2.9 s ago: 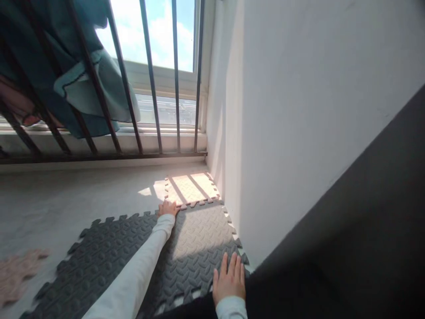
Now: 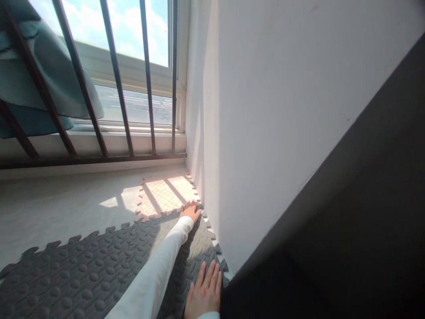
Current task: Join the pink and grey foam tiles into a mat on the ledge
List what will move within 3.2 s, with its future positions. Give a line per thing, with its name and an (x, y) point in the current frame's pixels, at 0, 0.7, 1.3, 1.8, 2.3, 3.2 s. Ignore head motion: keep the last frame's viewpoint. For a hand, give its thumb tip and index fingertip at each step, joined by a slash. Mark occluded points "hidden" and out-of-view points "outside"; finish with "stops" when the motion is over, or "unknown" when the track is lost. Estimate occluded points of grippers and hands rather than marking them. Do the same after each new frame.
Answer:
pink foam tile: outside outside hidden outside (28, 226) (90, 210)
left hand: (200, 210)/(197, 202) (126, 264)/(127, 241) unknown
right hand: (193, 282)/(205, 263) (194, 278)/(205, 260) outside/(162, 281) (174, 285)/(184, 260) (178, 269)/(192, 238) (179, 270)/(191, 238)

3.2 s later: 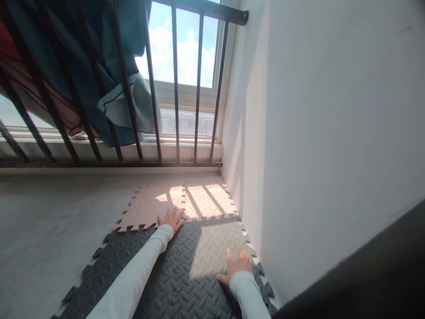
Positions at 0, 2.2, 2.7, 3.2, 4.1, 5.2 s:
left hand: (182, 221)/(183, 211) (188, 197)/(187, 194) (189, 190)/(189, 187) unknown
right hand: (219, 279)/(228, 249) (208, 254)/(212, 218) (206, 241)/(211, 221) (208, 254)/(212, 219) (208, 253)/(212, 220) (208, 250)/(210, 219)

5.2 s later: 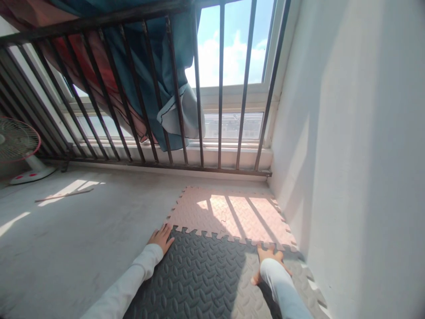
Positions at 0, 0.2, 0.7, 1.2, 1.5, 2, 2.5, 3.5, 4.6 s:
left hand: (172, 239)/(171, 228) (174, 238)/(173, 227) (172, 235)/(172, 228) (178, 231)/(177, 226) (222, 238)/(222, 227) (222, 226)/(224, 219) (234, 236)/(230, 220) (194, 236)/(187, 229) (182, 255)/(179, 228)
right hand: (255, 287)/(257, 244) (255, 287)/(258, 244) (254, 289)/(258, 247) (254, 291)/(258, 244) (254, 291)/(257, 244) (256, 294)/(259, 243) (256, 293)/(257, 243) (256, 288)/(255, 242) (250, 291)/(258, 263)

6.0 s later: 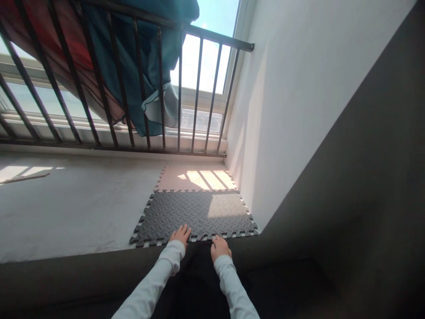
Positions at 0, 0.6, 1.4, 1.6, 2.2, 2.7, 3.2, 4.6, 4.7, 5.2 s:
dark grey foam tile: (168, 215) (168, 217) (165, 217) (165, 217) (161, 225) (167, 223) stops
left hand: (183, 246)/(189, 230) (181, 246)/(191, 231) (186, 239)/(189, 234) (186, 240)/(190, 235) (187, 252)/(190, 248) (189, 253)/(197, 235) (201, 215)/(197, 205) (222, 199)/(220, 198) (225, 200)/(224, 196) (239, 199)/(237, 195)
right hand: (213, 247)/(210, 241) (215, 245)/(215, 240) (219, 240)/(215, 240) (219, 241)/(215, 240) (217, 251)/(216, 248) (218, 246)/(223, 232) (210, 238)/(217, 227) (207, 236)/(214, 224) (206, 236)/(214, 225) (214, 235)/(214, 228)

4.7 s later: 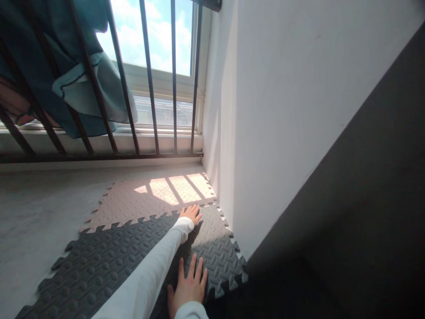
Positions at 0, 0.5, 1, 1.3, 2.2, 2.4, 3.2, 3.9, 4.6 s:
left hand: (200, 214)/(199, 208) (217, 210)/(216, 204) (183, 216)/(170, 210) (162, 218)/(161, 213) (114, 241)/(108, 232) (141, 283)/(145, 259) (151, 302)/(157, 287) (150, 318)/(158, 288) outside/(154, 293)
right hand: (166, 285)/(181, 258) (182, 274)/(183, 260) (166, 285)/(181, 258) (169, 283)/(183, 258) (173, 281)/(184, 256) unknown

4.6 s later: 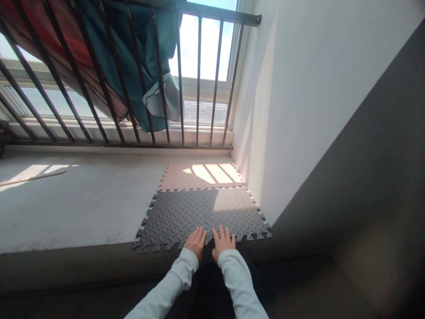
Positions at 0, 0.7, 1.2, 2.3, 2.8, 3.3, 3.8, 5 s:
dark grey foam tile: (175, 217) (175, 217) (175, 217) (178, 205) (163, 184) (97, 184) (105, 212) (121, 201)
left hand: (201, 248)/(205, 232) (201, 241)/(205, 227) (198, 238)/(204, 230) (193, 218)/(198, 206) (149, 196)/(149, 185) (97, 219)/(94, 203) (109, 238)/(130, 226) (193, 190)/(193, 190)
right hand: (214, 252)/(212, 230) (220, 215)/(220, 203) (212, 212)/(210, 189) unknown

